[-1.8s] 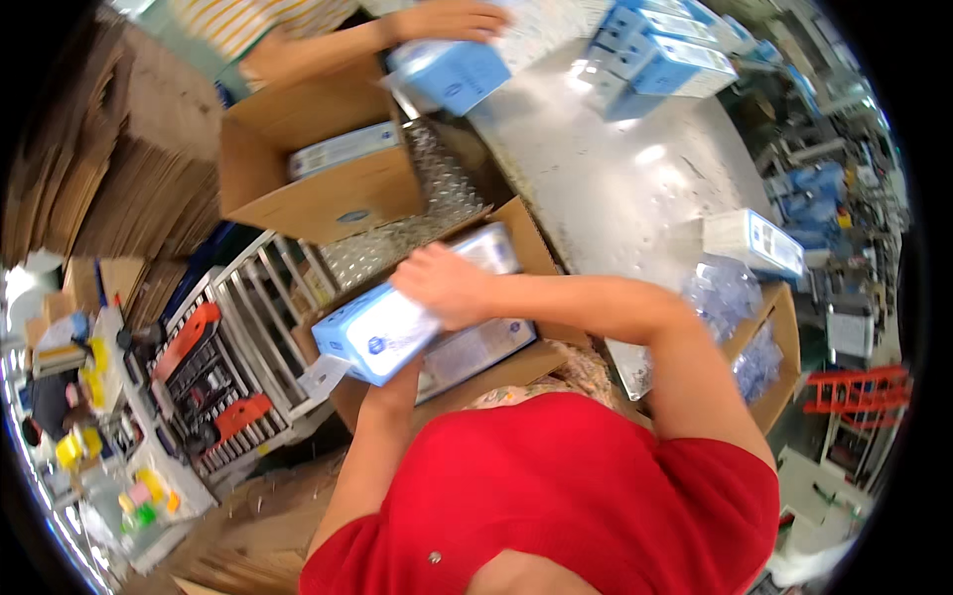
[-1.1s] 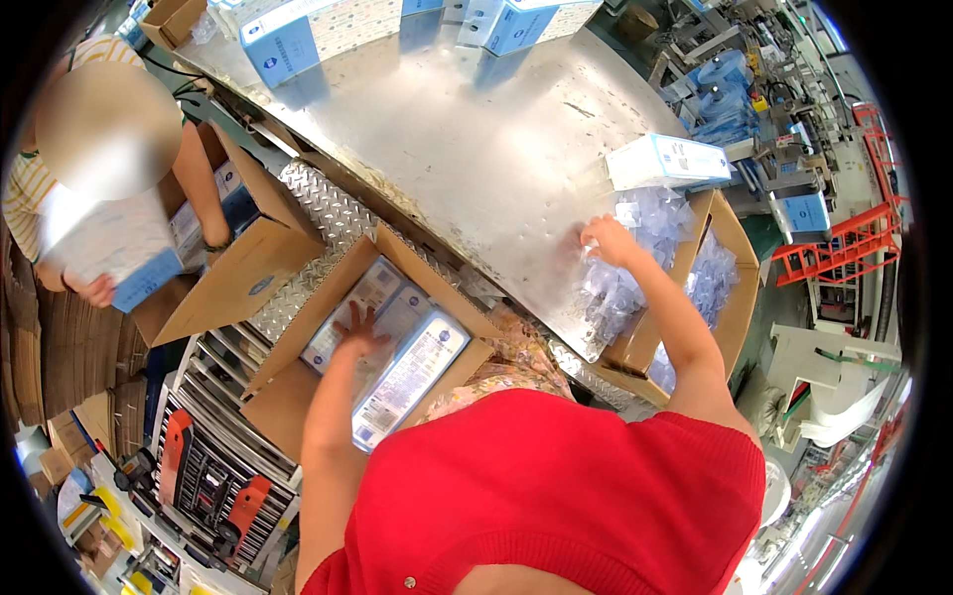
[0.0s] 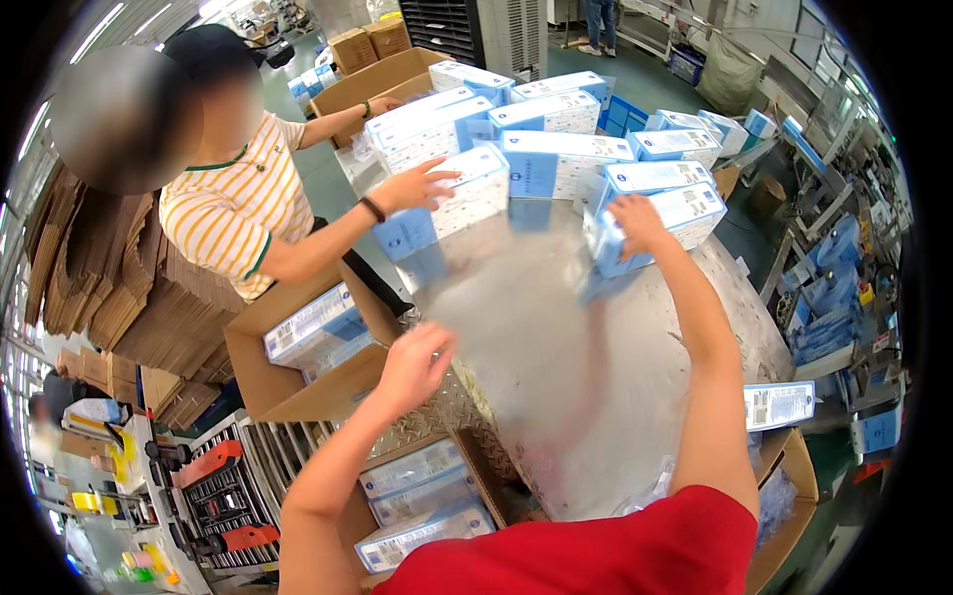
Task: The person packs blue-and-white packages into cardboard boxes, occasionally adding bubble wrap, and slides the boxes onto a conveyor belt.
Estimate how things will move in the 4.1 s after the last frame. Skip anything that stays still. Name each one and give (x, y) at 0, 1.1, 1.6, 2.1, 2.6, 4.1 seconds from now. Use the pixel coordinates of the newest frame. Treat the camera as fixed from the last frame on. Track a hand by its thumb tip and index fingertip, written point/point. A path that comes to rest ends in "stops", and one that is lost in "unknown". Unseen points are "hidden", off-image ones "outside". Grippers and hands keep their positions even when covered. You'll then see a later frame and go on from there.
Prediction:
brown cardboard box: (424, 506) (424, 506) (424, 506) (424, 506) (419, 498) (209, 516)
blue-and-white package: (655, 228) (486, 394) (424, 505) (394, 526) (394, 526) hidden
blue-and-white package: (652, 181) hidden (339, 478) (391, 477) (402, 461) hidden
left hand: (448, 350)/(450, 341) (511, 417)/(481, 324) (444, 501)/(436, 473) (369, 557)/(329, 526) (438, 576)/(430, 524) (216, 509)/(203, 516)
right hand: (621, 257)/(607, 217) (592, 287)/(594, 259) (427, 506)/(376, 447) (413, 475)/(402, 455) (436, 490)/(434, 457) (199, 485)/(189, 470)

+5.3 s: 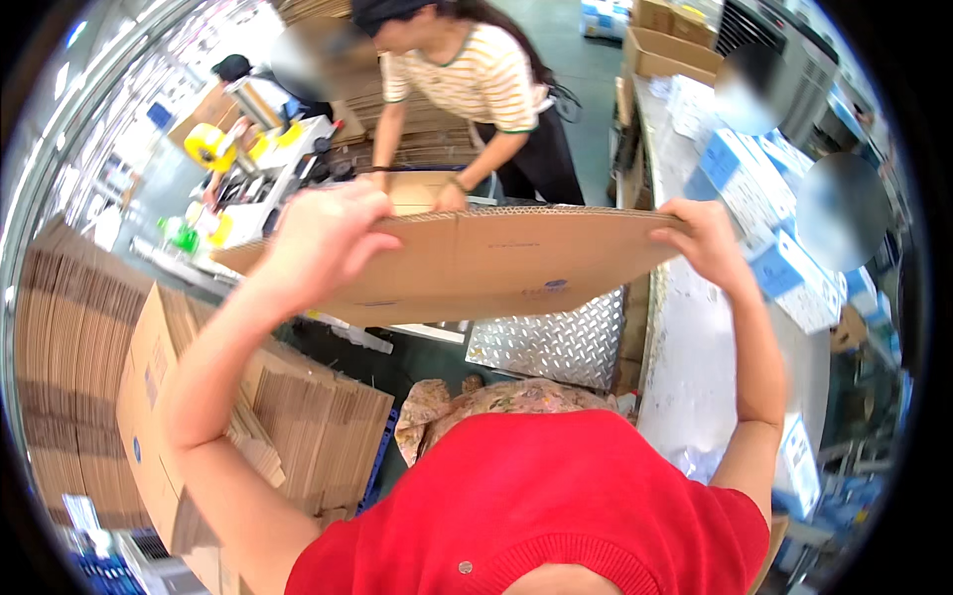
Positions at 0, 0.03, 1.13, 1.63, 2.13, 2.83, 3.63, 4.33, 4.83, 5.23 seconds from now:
brown cardboard box: (469, 265) (480, 267) (484, 245) (480, 251) (564, 280) (519, 301) (486, 291) (531, 327) stops
blue-and-white package: hidden hidden (783, 272) (783, 272) (783, 272) (783, 272) (802, 301) (789, 333) (776, 329) (757, 249)
blue-and-white package: hidden hidden (711, 165) (711, 165) (711, 165) (711, 165) (711, 165) (759, 271) (721, 212) (559, 251)
left hand: (370, 231)/(359, 210) (413, 240)/(401, 222) (423, 253)/(421, 221) (474, 271)/(471, 252) (454, 281)/(453, 288) (442, 251)/(430, 218) (453, 220)/(442, 198) (695, 237)/(694, 230) (722, 232)/(739, 195) (521, 266)/(532, 212)
right hand: (657, 233)/(659, 211) (659, 240)/(661, 217) (545, 241)/(567, 203) (480, 161)/(485, 131) (637, 242)/(648, 237) (553, 279)/(604, 252) (784, 315)/(795, 286) (751, 342)/(762, 313) (753, 340)/(773, 310) (768, 268)/(800, 255)

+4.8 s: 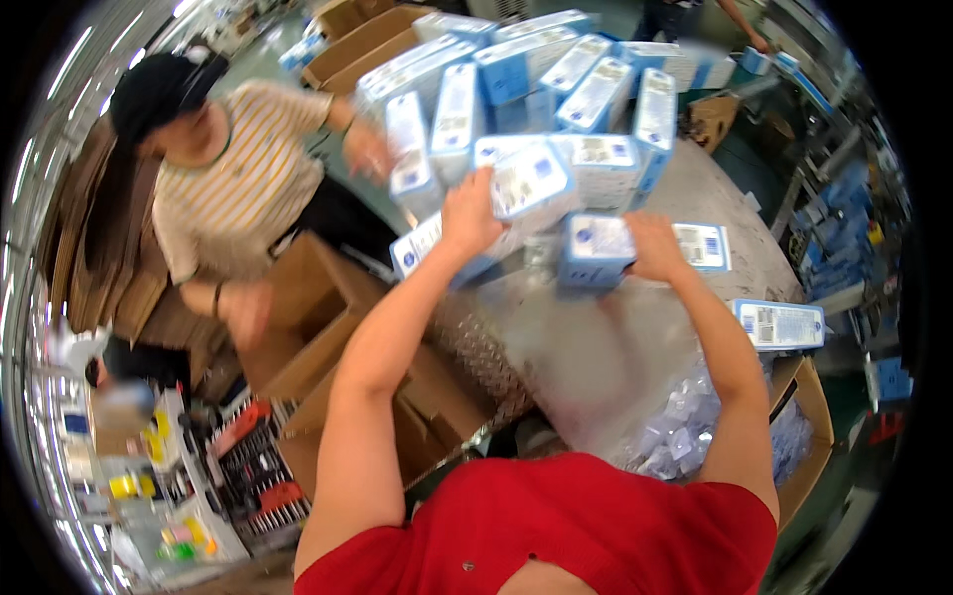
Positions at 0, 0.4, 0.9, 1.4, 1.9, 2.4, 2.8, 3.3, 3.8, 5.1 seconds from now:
blue-and-white package: (643, 248) (543, 236) (420, 411) (433, 413) (433, 413) (433, 413) (433, 413) hidden hidden hidden
blue-and-white package: (484, 211) (365, 420) (465, 449) (458, 442) (458, 442) (458, 442) hidden hidden hidden hidden
blue-and-white package: (581, 164) (581, 164) (581, 164) (584, 217) (651, 286) (631, 276) (402, 314) (432, 407) (438, 399) (426, 398)
blue-and-white package: (457, 119) (457, 119) (457, 119) (457, 119) (511, 189) (459, 242) (441, 464) (449, 458) stops
blue-and-white package: (652, 131) (652, 131) (652, 131) (652, 131) (652, 131) (652, 131) (652, 131) (652, 131) (652, 131) (589, 236)
left hand: (505, 221)/(491, 169) (356, 445)/(322, 403) (467, 455)/(464, 428) (487, 334)/(499, 325) (498, 235)/(474, 175) (432, 263)/(405, 203) (438, 474)/(435, 437) (468, 443)/(468, 415) (468, 426)/(472, 387) (554, 267)/(556, 197)
right hand: (630, 268)/(626, 222) (573, 240)/(603, 184) (422, 438)/(396, 412) (579, 234)/(567, 181) (622, 298)/(649, 264) (621, 272)/(647, 240) (444, 321)/(447, 228) (415, 412)/(402, 402) (676, 364)/(677, 358) (543, 250)/(531, 203)

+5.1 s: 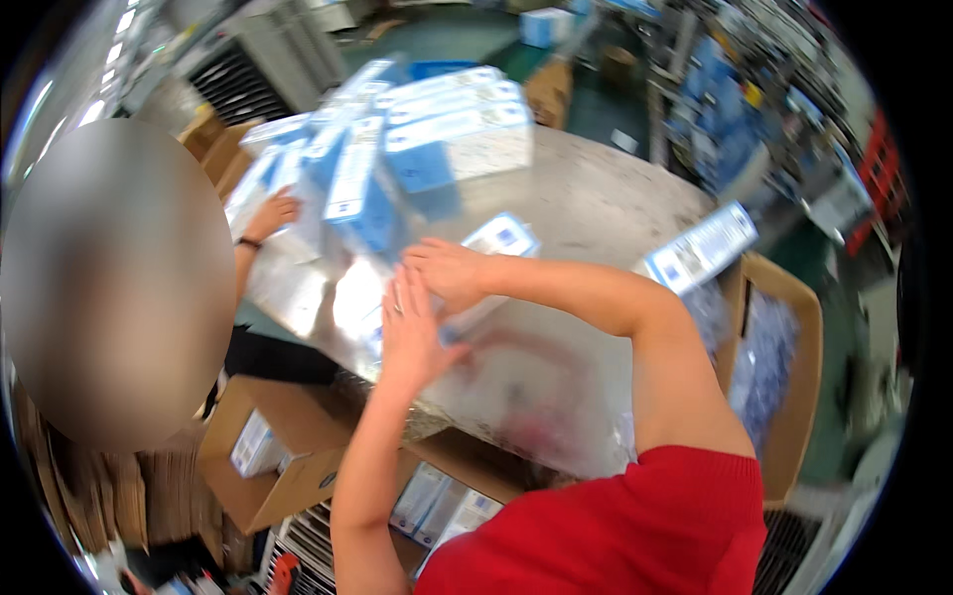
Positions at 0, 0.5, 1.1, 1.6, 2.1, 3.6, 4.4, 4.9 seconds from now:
brown cardboard box: (454, 498) (454, 498) (454, 498) (454, 498) (454, 498) (439, 497) (437, 500) (320, 564)
blue-and-white package: (474, 278) (445, 313) (434, 325) (430, 326) (384, 323) (450, 486) hidden hidden
blue-and-white package: (459, 146) (459, 146) (459, 146) (459, 146) (457, 173) (413, 471) hidden hidden
blue-and-white package: (697, 250) (689, 243) (684, 259) (672, 235) stops
left hand: (454, 329)/(417, 268) (466, 333)/(442, 267) (444, 349)/(411, 291) (450, 345)/(417, 289) (411, 361)/(348, 312) (471, 529)/(417, 516) (406, 515)/(377, 515) (292, 564)/(275, 563)
right hand: (438, 315)/(403, 279) (638, 234)/(645, 215) (692, 286)/(647, 229) (576, 189)/(578, 134) (477, 192)/(466, 154) (463, 434)/(453, 398) (452, 424)/(436, 404) (322, 520)/(304, 492)

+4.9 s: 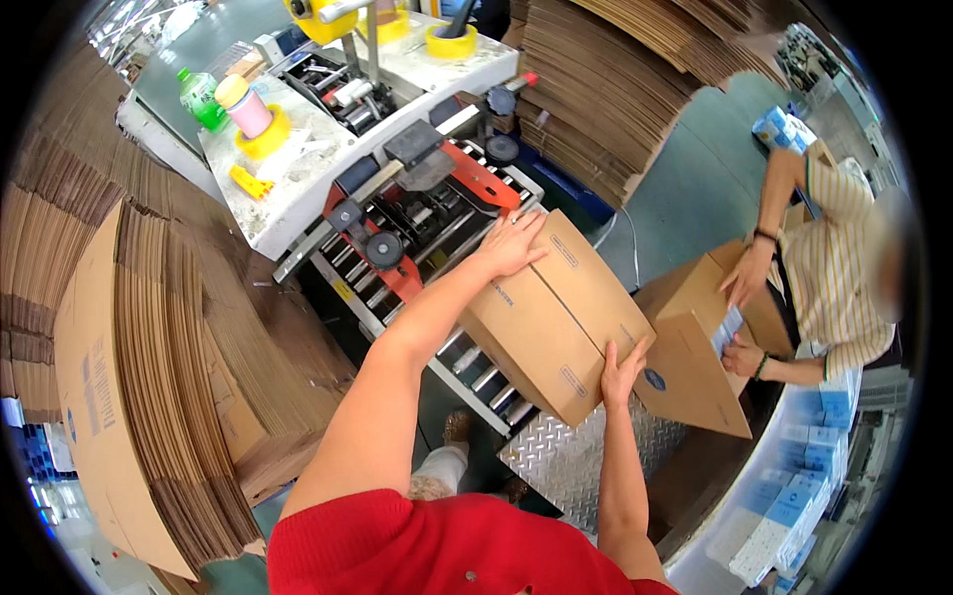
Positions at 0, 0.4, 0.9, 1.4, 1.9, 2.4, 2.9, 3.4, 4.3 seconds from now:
brown cardboard box: (554, 315) (482, 237) (408, 261) (408, 261) hidden hidden hidden hidden hidden
brown cardboard box: (101, 387) (101, 387) (101, 387) (107, 465) hidden (667, 502) (648, 474) (638, 461) (578, 449)
left hand: (546, 255)/(541, 216) (532, 241)/(525, 205) (516, 363)/(502, 314) (447, 430)/(409, 389) unknown
right hand: (611, 345)/(647, 337) (547, 245)/(594, 241) (212, 565)/(164, 525) outside unknown

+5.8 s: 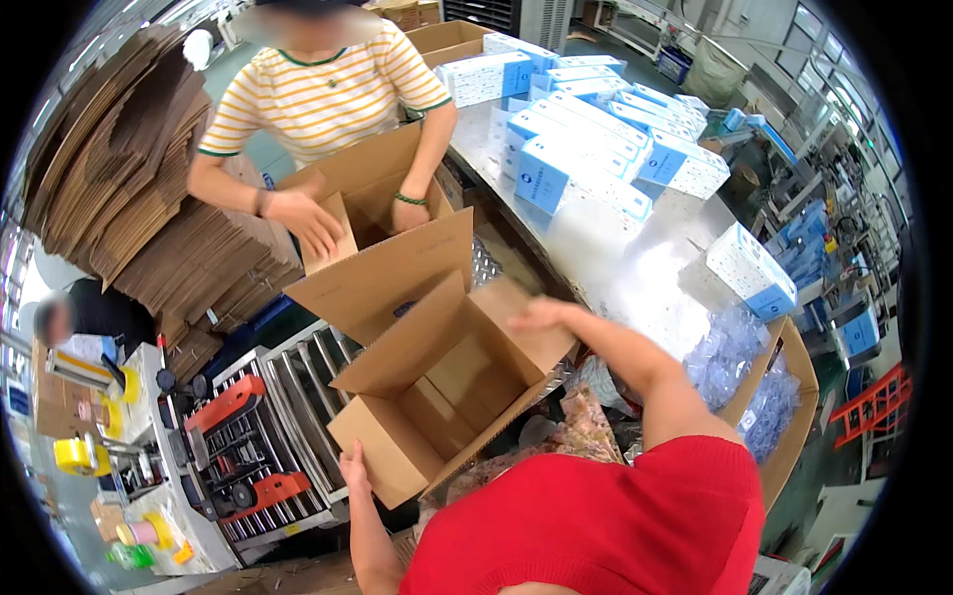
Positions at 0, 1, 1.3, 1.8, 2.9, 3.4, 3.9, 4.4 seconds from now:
brown cardboard box: (447, 387) (506, 366) stops
blue-and-white package: (581, 189) (674, 258) (666, 253) (596, 171) (488, 388) stops
blue-and-white package: (573, 152) (568, 178) (558, 168) (517, 340) (514, 409) (514, 409) (514, 409) hidden
blue-and-white package: hidden (582, 139) (582, 139) hidden (583, 144) (589, 188) (634, 185) (509, 425)
blue-and-white package: (682, 164) (682, 164) (682, 164) (682, 164) (682, 164) (682, 164) (652, 181) (594, 215)
left hand: (360, 441)/(351, 440) (584, 205)/(596, 169) (583, 184)/(589, 152) (530, 357)/(499, 315) (589, 300)/(591, 281) (586, 197)/(604, 156) (631, 202)/(623, 150) (506, 430)/(496, 400)
right hand: (511, 320)/(526, 305) (665, 274)/(675, 238) (665, 263)/(675, 231) (634, 215)/(640, 163) (597, 162)/(608, 135) (620, 205)/(611, 181) (679, 220)/(665, 183) (638, 240)/(627, 188)

